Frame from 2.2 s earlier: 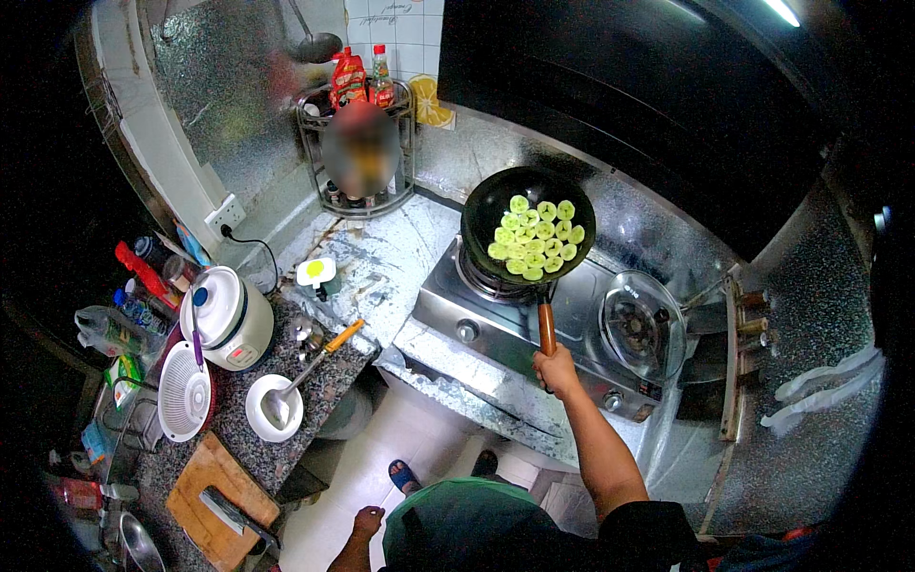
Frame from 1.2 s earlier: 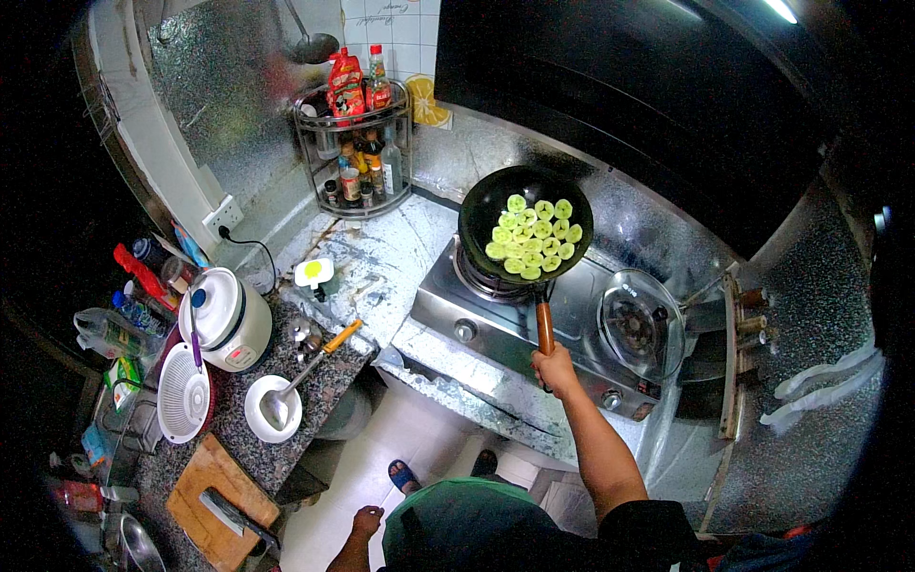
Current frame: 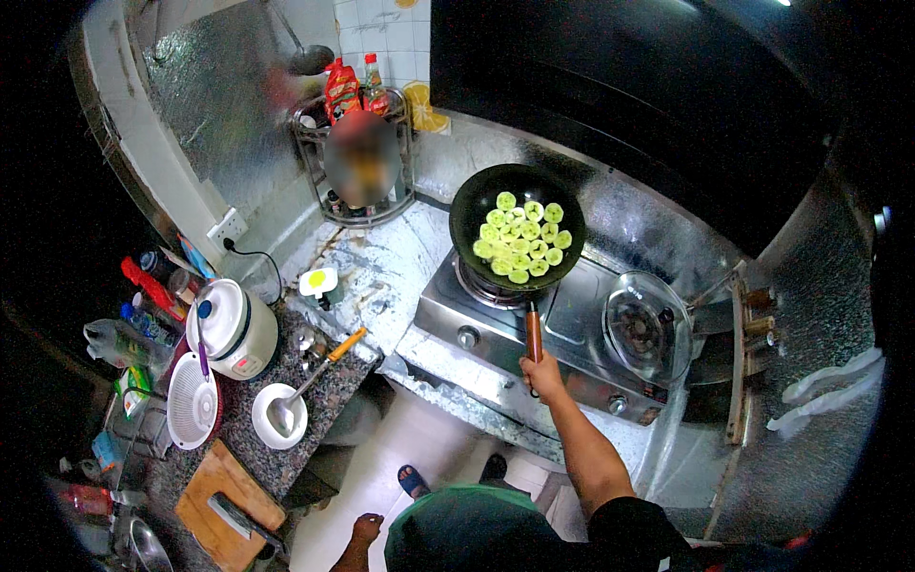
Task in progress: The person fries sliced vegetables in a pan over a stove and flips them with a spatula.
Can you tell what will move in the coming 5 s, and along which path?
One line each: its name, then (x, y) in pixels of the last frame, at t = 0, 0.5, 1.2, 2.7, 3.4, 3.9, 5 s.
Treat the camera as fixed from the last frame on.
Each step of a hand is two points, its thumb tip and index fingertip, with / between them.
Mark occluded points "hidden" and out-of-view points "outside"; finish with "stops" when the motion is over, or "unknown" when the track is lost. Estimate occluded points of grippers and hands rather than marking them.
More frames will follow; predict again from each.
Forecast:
black wok with wooden handle: (518, 230) (510, 228) (510, 227) (509, 225) (509, 225) (507, 225) (492, 247)
right hand: (522, 362)/(527, 362) (506, 361)/(510, 359) (500, 357)/(506, 364) (499, 354)/(506, 362) (500, 353)/(507, 360) (501, 350)/(509, 355) (557, 378)/(564, 381)

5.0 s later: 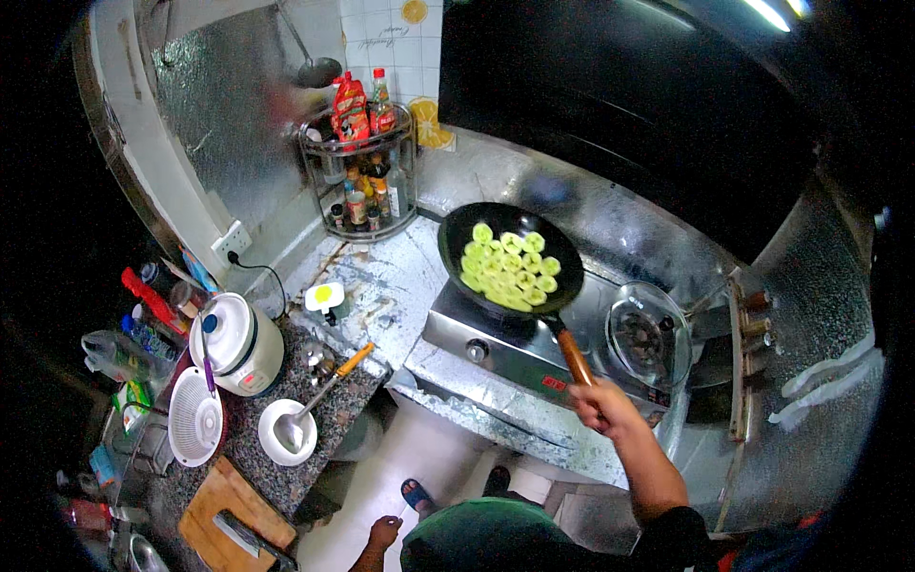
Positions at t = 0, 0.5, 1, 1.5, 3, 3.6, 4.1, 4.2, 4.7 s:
black wok with wooden handle: (510, 262) (541, 268) (550, 254) (556, 243) (525, 257) stops
metal spatula with orange handle: (322, 392) (322, 392) (322, 392) (322, 392) (322, 392) (322, 392) (333, 396) (334, 399) (378, 421)
left hand: (400, 521)/(397, 521) (409, 520)/(406, 521) (411, 521)/(406, 521) (408, 516)/(402, 515) (403, 522)/(398, 522) (402, 550)/(397, 548) outside (400, 569)/(399, 566) (397, 541)/(394, 539)
right hand: (576, 386)/(582, 389) (595, 389)/(601, 394) (589, 376)/(594, 381) (584, 372)/(590, 375) (578, 368)/(578, 368) (412, 370)/(404, 354) (384, 361)/(380, 357) (384, 367)/(380, 365) (427, 444)/(422, 430)

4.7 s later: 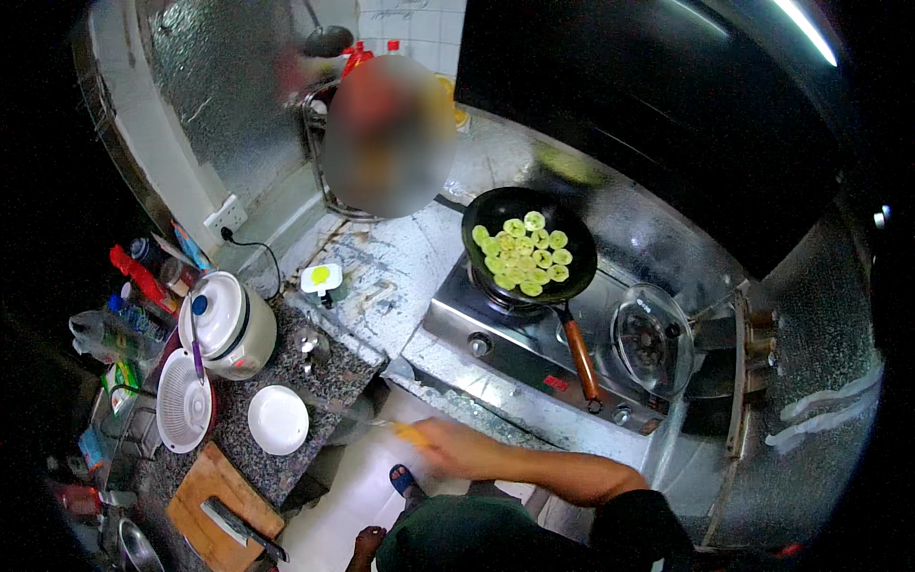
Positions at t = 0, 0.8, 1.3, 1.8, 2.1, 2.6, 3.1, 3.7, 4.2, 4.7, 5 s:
metal spatula with orange handle: (370, 420) (579, 273) (555, 267) (566, 272) (557, 266) (566, 256) (549, 275) (553, 274) (569, 293) (565, 286) (551, 274)
left hand: (384, 532)/(381, 530) (405, 524)/(403, 524) (399, 528)/(395, 525) (399, 524)/(397, 525) (400, 529)/(394, 527) (400, 526)/(394, 526) (396, 527)/(390, 526) stops
right hand: (421, 447)/(417, 431) (600, 302)/(598, 310) (585, 284)/(583, 289) (595, 302)/(595, 310) (582, 292)/(583, 301) (590, 291)/(588, 298) (577, 316)/(574, 311) (587, 320)/(586, 305) (602, 330)/(599, 318) (596, 330)/(595, 316) (578, 317)/(576, 303)

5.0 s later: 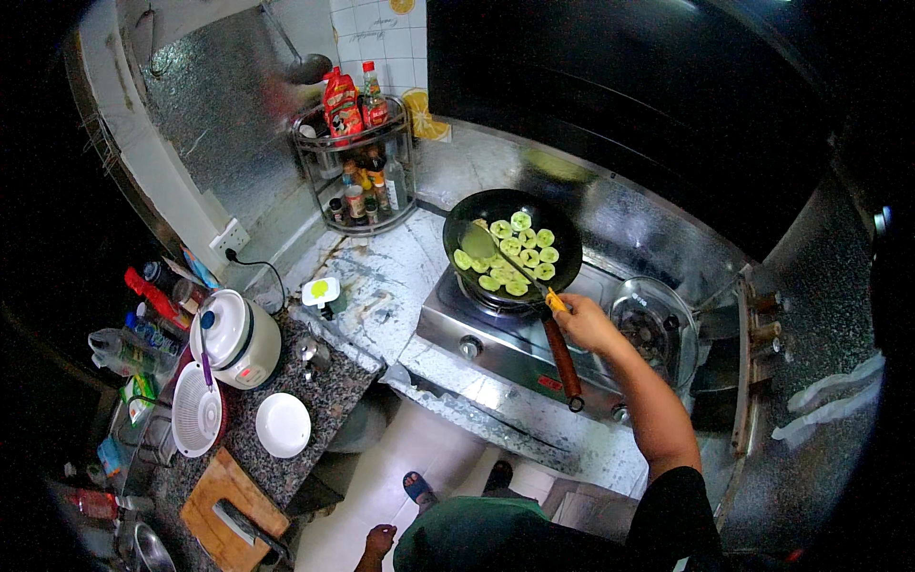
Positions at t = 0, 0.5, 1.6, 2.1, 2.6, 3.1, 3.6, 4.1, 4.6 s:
metal spatula with orange handle: (520, 272) (570, 259) (561, 243) (539, 265) (559, 254) (559, 269) (536, 290) (535, 284) (541, 282)
left hand: (398, 533)/(393, 530) (406, 524)/(401, 521) (527, 376)/(518, 377) (523, 374)/(514, 376) (523, 373)/(513, 376) (508, 372)/(498, 371) stops
right hand: (559, 314)/(558, 300) (630, 307)/(618, 291) (555, 184)/(587, 202) (562, 230)/(576, 250) (569, 221)/(586, 240) (585, 248)/(597, 265) (564, 317)/(562, 320) (556, 312)/(552, 309) (574, 311)/(569, 308)

